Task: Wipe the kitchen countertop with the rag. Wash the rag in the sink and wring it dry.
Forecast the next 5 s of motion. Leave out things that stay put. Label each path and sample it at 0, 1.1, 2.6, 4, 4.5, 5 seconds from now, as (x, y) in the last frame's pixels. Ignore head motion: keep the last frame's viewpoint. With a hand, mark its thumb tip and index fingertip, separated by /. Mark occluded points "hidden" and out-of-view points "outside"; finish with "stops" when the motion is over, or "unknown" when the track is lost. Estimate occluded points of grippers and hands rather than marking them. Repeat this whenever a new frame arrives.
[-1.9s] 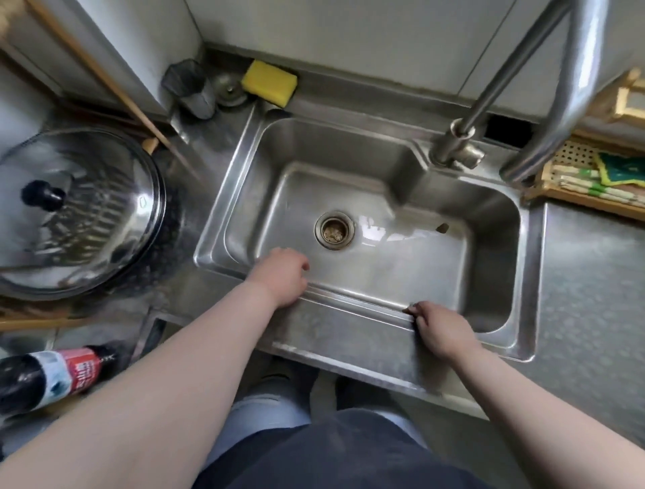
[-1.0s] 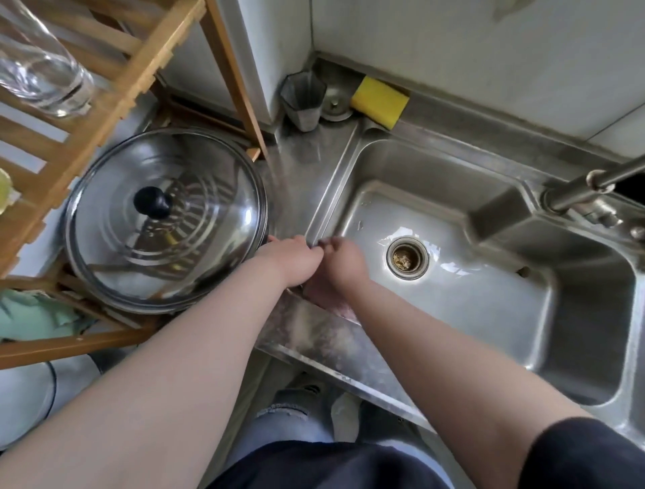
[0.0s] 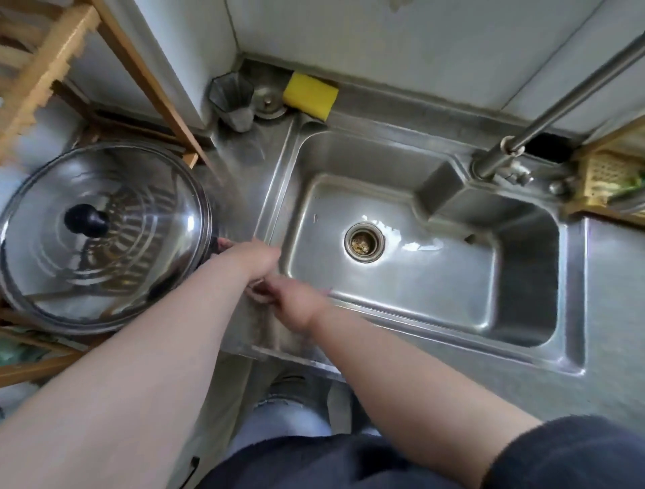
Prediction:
pink rag: (262, 290) (590, 311) (566, 257) (500, 252) (530, 240) (520, 269)
left hand: (271, 250)/(247, 243) (572, 271)/(566, 265) (532, 204)/(561, 200) (505, 191)/(518, 201) (494, 232)/(465, 233) (591, 250)/(583, 241)
right hand: (278, 304)/(259, 284) (614, 286)/(601, 273) (551, 201)/(530, 188) (560, 235)/(560, 245) (574, 206)/(571, 200) (568, 223)/(568, 206)

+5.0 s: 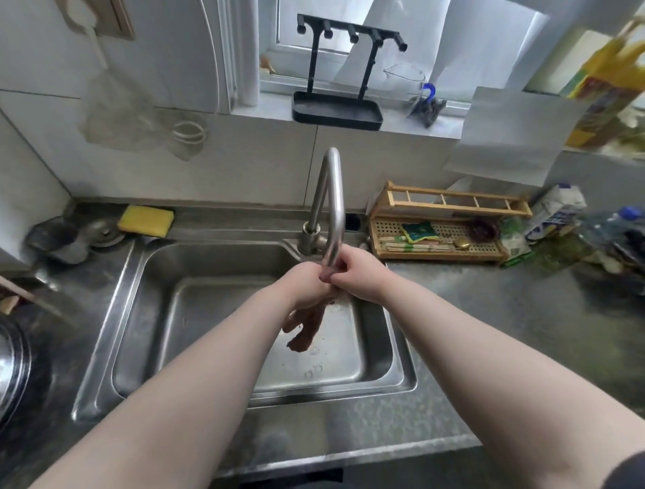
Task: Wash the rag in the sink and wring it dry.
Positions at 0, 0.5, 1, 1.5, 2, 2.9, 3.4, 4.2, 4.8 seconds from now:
pink rag: (307, 318) (310, 303) (304, 305) (307, 302) (312, 302) (290, 281) (282, 319) (310, 340) (298, 301)
left hand: (344, 290)/(343, 285) (318, 277)/(333, 276) (311, 287)/(304, 296) (302, 277)/(312, 276) (317, 291)/(318, 290) (291, 271)/(293, 273) (261, 307)/(277, 310) (300, 304)/(312, 312) (268, 276)/(279, 281)
right hand: (322, 277)/(321, 265) (329, 298)/(326, 306) (312, 268)/(310, 271) (322, 290)/(327, 287) (307, 276)/(312, 287) (285, 309)/(287, 307) (296, 321)/(293, 325) (308, 295)/(304, 311) (313, 291)/(310, 301)

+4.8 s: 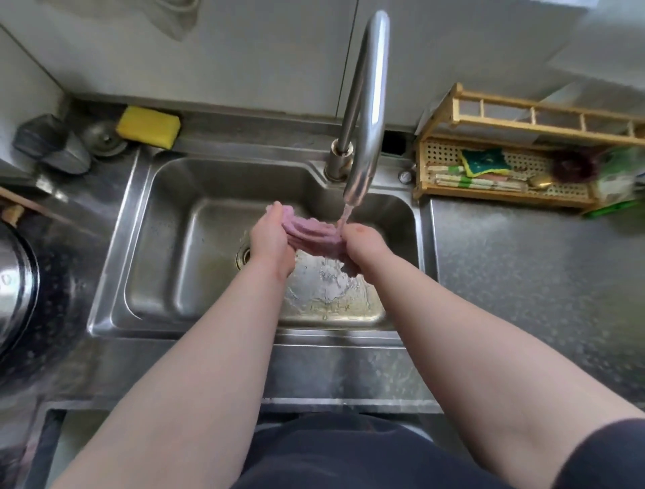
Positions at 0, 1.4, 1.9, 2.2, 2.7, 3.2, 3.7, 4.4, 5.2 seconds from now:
pink rag: (315, 239) (326, 236) (334, 229) (343, 228) (331, 236) (326, 225) (337, 244) (302, 247) (299, 240)
left hand: (282, 206)/(295, 214) (299, 189)/(294, 188) (320, 238)/(329, 200) (331, 223)/(347, 227) (330, 215)/(324, 204) (351, 240)/(325, 208) (323, 248)/(332, 229) (296, 250)/(294, 242) (282, 258)/(306, 203)
right hand: (334, 229)/(331, 240) (362, 202)/(370, 203) (349, 210)/(339, 197) (376, 239)/(373, 218) (369, 210)/(374, 192) (344, 183)/(349, 182) (333, 213)/(309, 246) (306, 264)/(309, 261) (291, 254)/(303, 251)

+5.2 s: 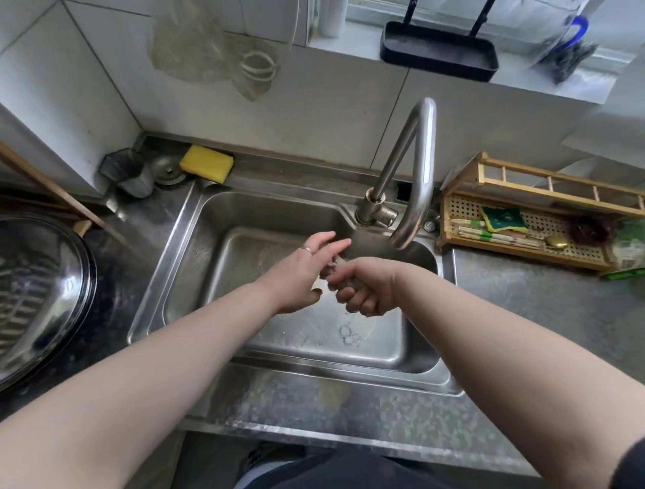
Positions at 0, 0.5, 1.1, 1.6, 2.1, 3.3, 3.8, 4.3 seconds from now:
pink rag: (338, 274) (327, 267) (314, 259) (292, 264) (303, 259) (309, 67) outside (422, 152)
left hand: (318, 289)/(346, 241) (321, 281)/(319, 286) (305, 265)/(310, 250) (277, 248)/(287, 246) (246, 253)/(279, 225) outside outside (355, 171)/(365, 174)
right hand: (328, 287)/(341, 285) (338, 279)/(332, 270) (312, 280)/(329, 260) (294, 253)/(295, 241) (348, 237)/(341, 240) (411, 48)/(422, 50) outside (463, 191)/(461, 190)

